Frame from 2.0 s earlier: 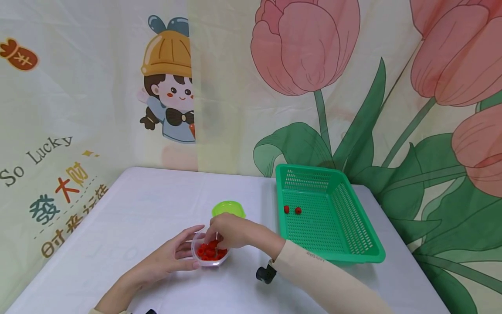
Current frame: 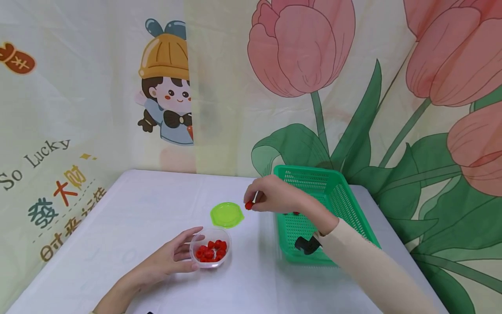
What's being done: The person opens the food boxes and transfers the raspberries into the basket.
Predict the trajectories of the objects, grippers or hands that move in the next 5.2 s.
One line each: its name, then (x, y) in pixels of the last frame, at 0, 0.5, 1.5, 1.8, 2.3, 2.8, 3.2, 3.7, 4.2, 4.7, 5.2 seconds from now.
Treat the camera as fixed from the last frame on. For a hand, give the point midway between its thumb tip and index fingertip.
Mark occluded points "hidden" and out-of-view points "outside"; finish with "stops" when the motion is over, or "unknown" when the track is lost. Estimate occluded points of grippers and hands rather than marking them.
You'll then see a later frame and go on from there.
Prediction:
red raspberry: (249, 206) (286, 188) (304, 202) (304, 207) (307, 209) stops
right hand: (236, 206) (273, 188) (290, 201) (290, 204) (293, 207) (292, 209) (293, 209) (290, 199) (264, 198) (233, 216) (211, 231)

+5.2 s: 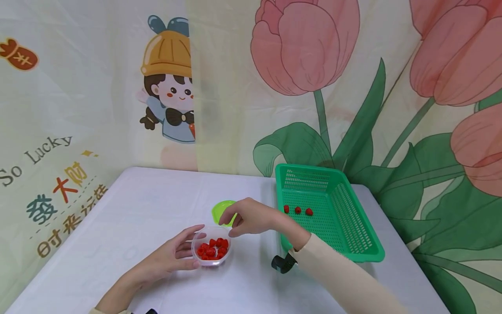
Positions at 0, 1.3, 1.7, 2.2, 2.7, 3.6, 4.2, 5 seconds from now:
red raspberry: hidden hidden hidden hidden hidden hidden (215, 242) (286, 190)
right hand: (213, 229) (199, 246) (198, 249) (198, 250) (197, 251) (199, 251) (204, 243) (270, 191)

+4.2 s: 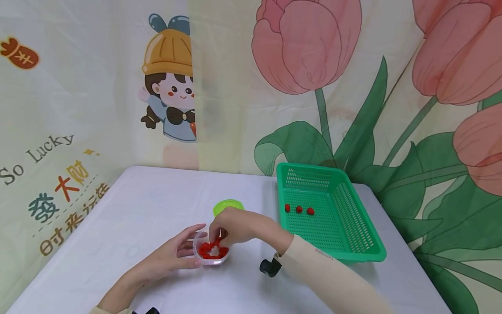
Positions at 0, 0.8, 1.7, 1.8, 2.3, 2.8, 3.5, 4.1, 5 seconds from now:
red raspberry: (216, 242) (287, 190) (313, 198) (314, 200) (316, 207) (319, 210) stops
right hand: (205, 242) (271, 191) (299, 197) (300, 199) (301, 205) (304, 208) (306, 210) (284, 193) (223, 221)

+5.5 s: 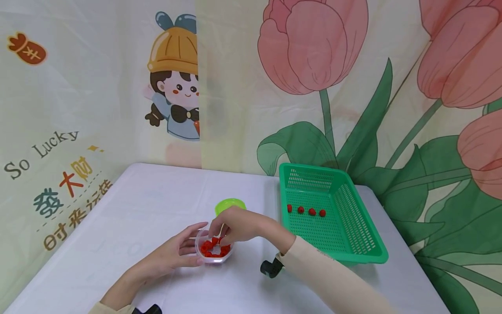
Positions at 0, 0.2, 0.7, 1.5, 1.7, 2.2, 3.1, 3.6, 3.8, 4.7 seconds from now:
red raspberry: hidden hidden hidden hidden hidden hidden (209, 254) (209, 255) (210, 253) (277, 202)
right hand: (203, 240) (200, 245) (198, 251) (197, 252) (197, 253) (196, 253) (196, 253) (197, 254) (199, 252) (262, 202)

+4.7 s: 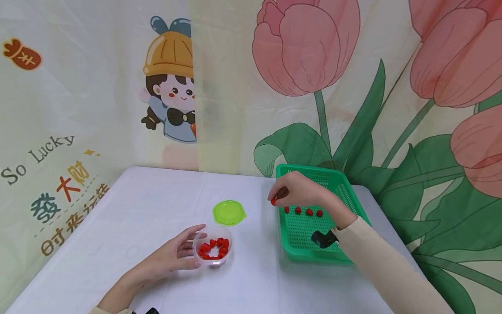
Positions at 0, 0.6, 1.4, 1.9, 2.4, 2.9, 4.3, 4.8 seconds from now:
red raspberry: (274, 201) (309, 197) (323, 207) (327, 212) (328, 214) (329, 215) hidden (329, 216)
right hand: (259, 202) (294, 197) (307, 206) (311, 210) (312, 211) (314, 212) (246, 214) (208, 233)

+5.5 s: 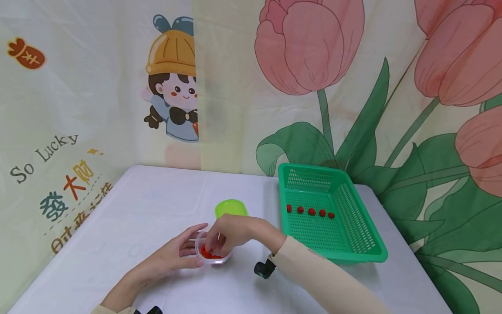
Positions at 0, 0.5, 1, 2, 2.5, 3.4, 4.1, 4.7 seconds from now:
red raspberry: hidden hidden hidden hidden (215, 255) (225, 240) (276, 199) (290, 206)
right hand: (202, 250) (202, 255) (203, 255) (202, 253) (204, 254) (213, 239) (262, 200) (280, 205)

